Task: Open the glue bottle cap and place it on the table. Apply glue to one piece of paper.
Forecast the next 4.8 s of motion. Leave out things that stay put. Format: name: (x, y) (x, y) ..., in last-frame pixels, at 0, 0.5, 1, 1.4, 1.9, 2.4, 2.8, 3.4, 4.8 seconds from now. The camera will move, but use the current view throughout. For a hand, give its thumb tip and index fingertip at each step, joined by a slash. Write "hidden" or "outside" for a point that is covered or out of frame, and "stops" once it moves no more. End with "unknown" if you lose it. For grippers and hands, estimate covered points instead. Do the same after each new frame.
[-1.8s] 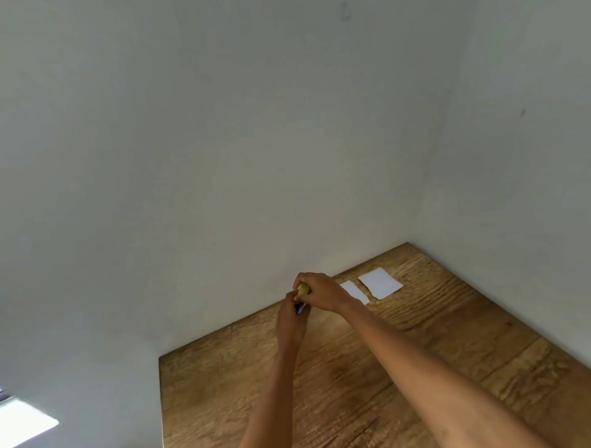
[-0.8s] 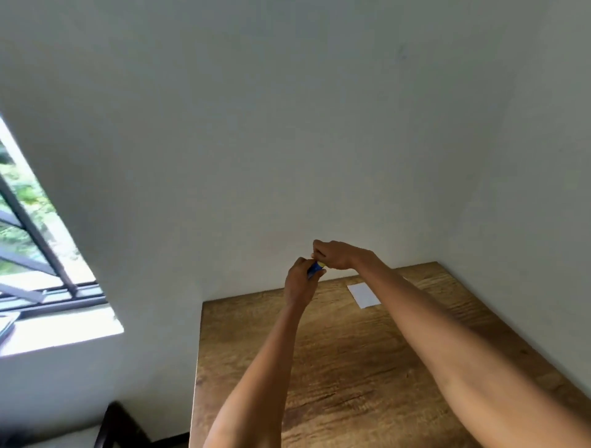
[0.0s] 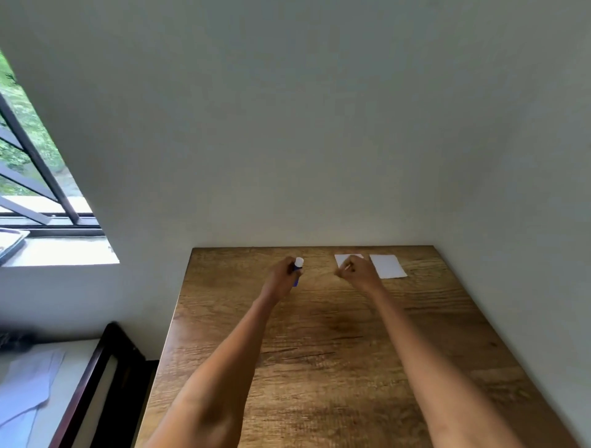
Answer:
blue glue stick: (297, 272) (312, 283) (331, 256) (332, 225) (335, 223) (336, 218) (345, 214) (344, 231) (335, 226)
yellow glue cap: (344, 269) (347, 302) (344, 303) hidden hidden hidden hidden hidden hidden
left hand: (301, 270)/(298, 270) (318, 287)/(315, 281) (335, 253)/(332, 248) (339, 226)/(334, 216) (339, 225)/(342, 212) (339, 216)/(341, 203) (346, 211)/(355, 198) (345, 231)/(352, 219) (337, 222)/(340, 212)
right hand: (332, 270)/(341, 272) (339, 307)/(345, 289) (336, 258)/(329, 257) (333, 236)/(323, 228) (339, 232)/(325, 223) (341, 228)/(326, 219) (348, 222)/(332, 212) (349, 233)/(329, 232) (340, 230)/(324, 231)

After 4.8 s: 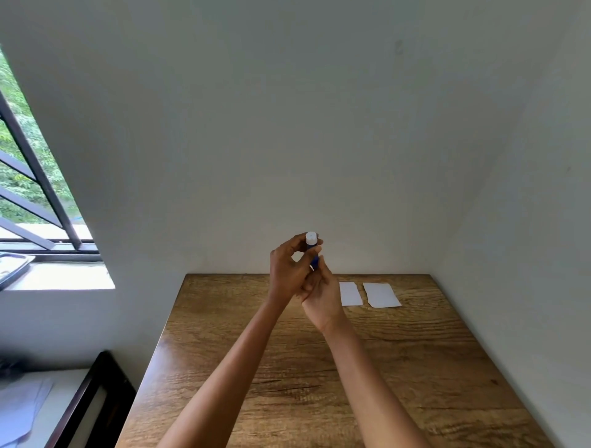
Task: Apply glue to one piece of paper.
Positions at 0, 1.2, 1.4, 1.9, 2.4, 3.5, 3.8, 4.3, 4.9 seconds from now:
blue glue stick: (313, 250) (314, 255) (311, 254) (312, 257) (311, 254) (310, 247) (306, 249) (278, 279) (271, 286)
left hand: (317, 247)/(319, 237) (317, 252)/(319, 242) (314, 250)/(316, 241) (316, 254)/(318, 244) (315, 250)/(316, 241) (314, 243)/(316, 236) (310, 245)/(312, 239) (286, 286)/(277, 269) (275, 294)/(271, 279)
right hand: (321, 255)/(304, 255) (322, 255)/(303, 263) (317, 260)/(301, 258) (319, 261)/(299, 261) (317, 260)/(302, 263) (319, 255)/(299, 259) (313, 257)/(292, 263) (281, 284)/(277, 278) (273, 289)/(269, 291)

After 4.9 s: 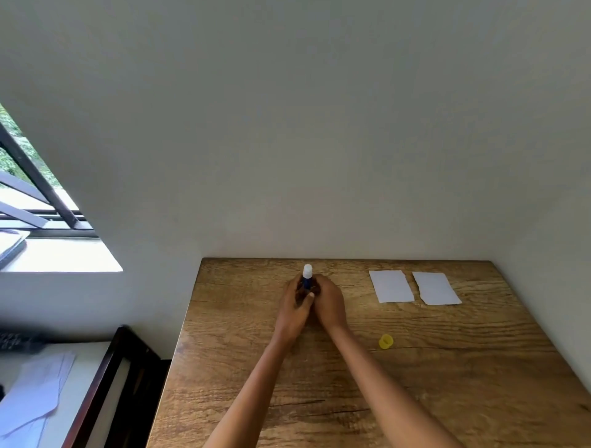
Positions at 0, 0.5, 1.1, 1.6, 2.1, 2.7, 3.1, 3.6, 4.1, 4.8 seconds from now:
blue glue stick: (307, 280) (307, 281) (307, 281) (307, 281) (307, 281) (323, 292) (328, 309) (304, 309) (300, 305) (336, 302)
white paper square: (392, 286) (392, 286) (386, 286) (357, 301) (318, 335) (309, 325) (309, 327) (301, 330) (297, 323) (308, 326)
left hand: (313, 292)/(306, 272) (343, 306)/(343, 295) (382, 285)/(363, 279) (341, 305)/(335, 297) (300, 332)/(298, 320) (305, 339)/(293, 315) (295, 339)/(293, 323) (293, 349)/(292, 349) (295, 352)/(294, 348) (292, 346)/(291, 341)
right hand: (309, 284)/(304, 285) (351, 299)/(350, 282) (398, 299)/(401, 283) (386, 295)/(387, 279) (304, 291)/(319, 274) (324, 294)/(320, 287) (328, 313)/(331, 304) (302, 307)/(305, 310) (294, 304)/(300, 309) (332, 299)/(336, 304)

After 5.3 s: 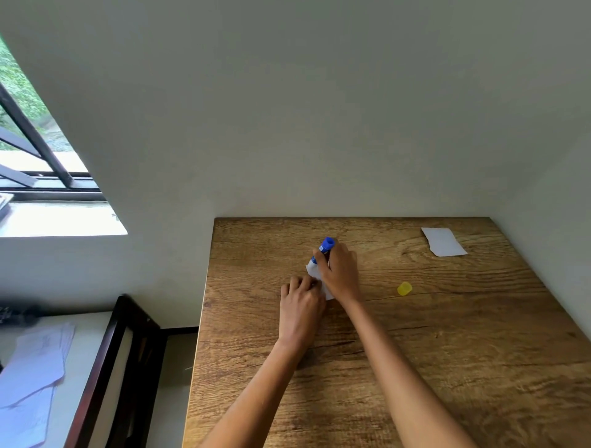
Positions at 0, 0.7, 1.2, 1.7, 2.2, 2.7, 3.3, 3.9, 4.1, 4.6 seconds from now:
blue glue stick: (322, 251) (350, 250) (348, 247) (355, 256) (366, 273) (377, 266) (366, 259) (372, 263) (372, 261) (368, 256)
white paper square: (323, 283) (332, 279) (332, 280) (331, 280) (332, 281) (338, 293) (341, 298) (341, 289) (337, 289) (322, 274)
left hand: (319, 297)/(315, 298) (319, 299)/(314, 290) (318, 300)/(314, 292) (319, 301)/(317, 295) (321, 298)/(320, 286) (327, 295)/(322, 287) (338, 300)/(327, 282) (327, 295)/(320, 288) (317, 295)/(318, 284) (328, 285)/(326, 267)
right hand: (316, 249)/(323, 254) (345, 248)/(352, 250) (343, 244)/(351, 246) (350, 253)/(358, 256) (358, 269)/(365, 273) (371, 261)/(372, 269) (362, 253)/(364, 262) (367, 256)/(368, 264) (367, 255)/(369, 262) (363, 251)/(365, 260)

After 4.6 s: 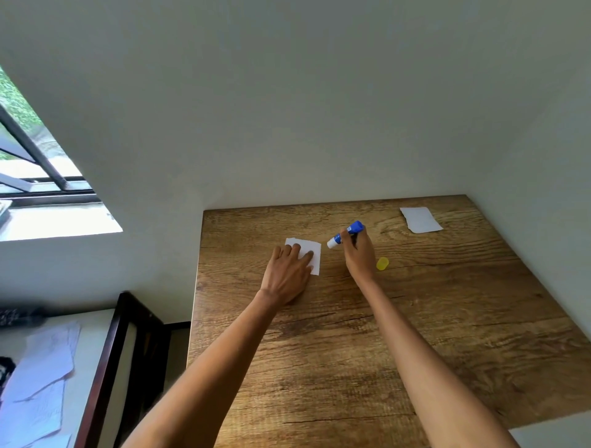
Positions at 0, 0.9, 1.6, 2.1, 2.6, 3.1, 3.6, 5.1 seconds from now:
blue glue stick: (345, 235) (318, 224) (318, 229) (326, 242) (329, 236) (331, 233) (328, 227) (332, 243)
right hand: (340, 230)/(343, 239) (311, 222)/(320, 226) (309, 231)/(318, 232) (317, 245)/(326, 245) (321, 236)/(329, 239) (324, 232)/(331, 234) (322, 227)/(328, 229) (322, 243)/(331, 246)

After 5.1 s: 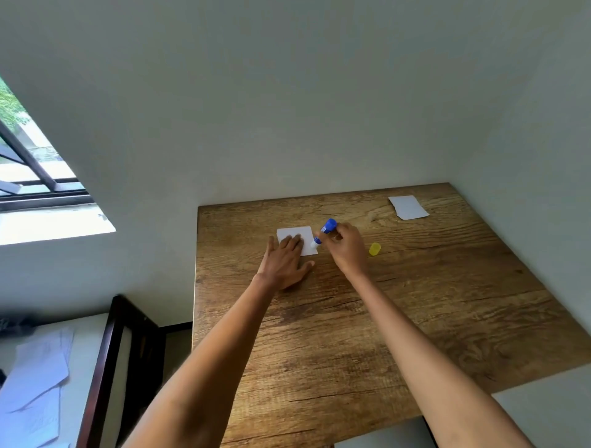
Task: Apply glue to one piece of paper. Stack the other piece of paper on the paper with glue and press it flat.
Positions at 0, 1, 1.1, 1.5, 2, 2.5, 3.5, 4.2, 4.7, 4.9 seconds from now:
blue glue stick: (325, 232) (326, 201) (324, 202) stops
white paper square: (408, 207) (408, 207) (408, 207) (408, 207) (408, 207) (407, 206) (307, 232) (297, 238) stops
left hand: (313, 260)/(301, 235) (322, 198)/(328, 193) (320, 197)/(328, 191) (315, 197)/(323, 194) (386, 198)/(385, 193) (399, 201)/(399, 204) (287, 225)/(284, 224) (277, 236)/(273, 232) stops
right hand: (316, 231)/(324, 234) (322, 203)/(324, 196) (321, 204)/(323, 197) (317, 205)/(323, 191) (399, 205)/(404, 196) (419, 211)/(424, 211) (320, 223)/(320, 232) (311, 227)/(312, 235) stops

